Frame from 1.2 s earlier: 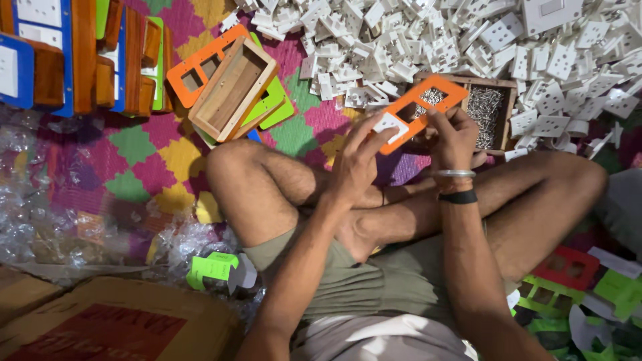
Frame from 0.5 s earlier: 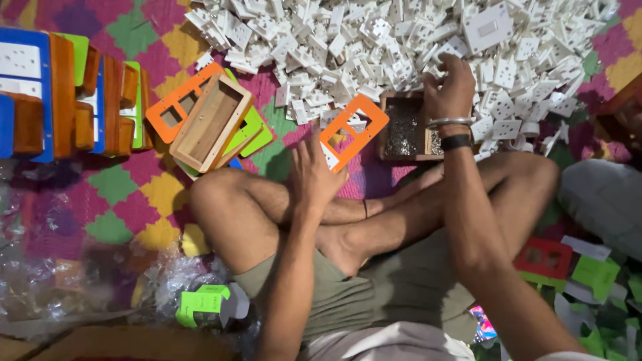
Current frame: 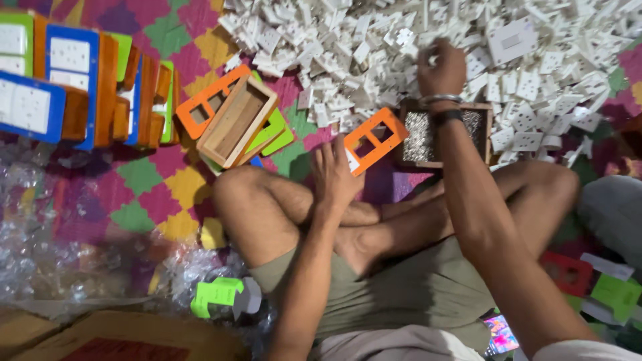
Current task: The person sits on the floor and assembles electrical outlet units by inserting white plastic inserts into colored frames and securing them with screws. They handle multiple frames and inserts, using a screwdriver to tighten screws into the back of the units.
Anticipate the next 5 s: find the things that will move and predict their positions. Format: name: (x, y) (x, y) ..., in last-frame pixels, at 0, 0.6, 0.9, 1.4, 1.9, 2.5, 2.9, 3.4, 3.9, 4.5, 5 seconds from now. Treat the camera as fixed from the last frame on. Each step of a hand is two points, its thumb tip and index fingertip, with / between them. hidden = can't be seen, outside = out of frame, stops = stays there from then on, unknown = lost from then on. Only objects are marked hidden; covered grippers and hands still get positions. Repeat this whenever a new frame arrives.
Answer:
orange faceplate frame: (372, 141) (387, 137) (389, 139) (381, 142) (383, 142) (392, 144) (381, 146) (379, 146) (381, 145) (383, 145) (379, 140)
white switch insert: hidden (365, 142) (372, 149) (365, 150) (367, 149) (375, 153) (366, 154) stops
white switch insert: hidden hidden hidden hidden (430, 91) (386, 147) (376, 147) stops
left hand: (363, 166)/(341, 132) (355, 165)/(351, 130) (356, 166)/(352, 129) (368, 166)/(349, 131) (366, 166)/(350, 131) (363, 171)/(361, 134) (366, 168)/(350, 134) stops
right hand: (421, 46)/(426, 44) (370, 149)/(373, 137) (379, 151)/(380, 144) (413, 61)/(416, 51) (417, 86)/(434, 84) (387, 156)/(397, 142) (413, 140)/(419, 139) (467, 134)/(469, 132) (392, 161)/(383, 157) (389, 155)/(386, 156) (391, 154)/(400, 158)

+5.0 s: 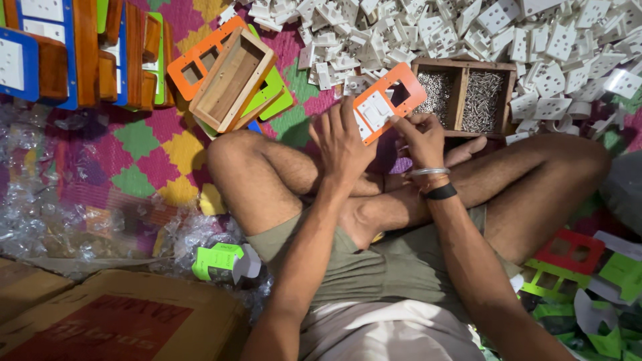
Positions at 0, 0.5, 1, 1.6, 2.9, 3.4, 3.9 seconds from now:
orange faceplate frame: (386, 103) (378, 100) (385, 109) (390, 107) (388, 105) (387, 101) (405, 95)
white switch insert: (370, 113) (362, 112) (370, 119) (373, 116) (370, 114) (370, 112) (387, 103)
white switch insert: (380, 106) (371, 103) (379, 111) (383, 109) (380, 107) (380, 104) (399, 97)
left hand: (378, 127)/(351, 96) (371, 129)/(343, 96) (377, 139)/(351, 100) (375, 130)/(355, 97) (368, 134)/(349, 96) (368, 127)/(348, 93) (381, 120)/(370, 85)
right hand: (398, 119)/(408, 123) (432, 104)/(432, 114) (476, 99)/(480, 97) (389, 131)/(385, 128) (379, 125)/(378, 140) (379, 122)/(377, 135) (397, 118)/(394, 128)

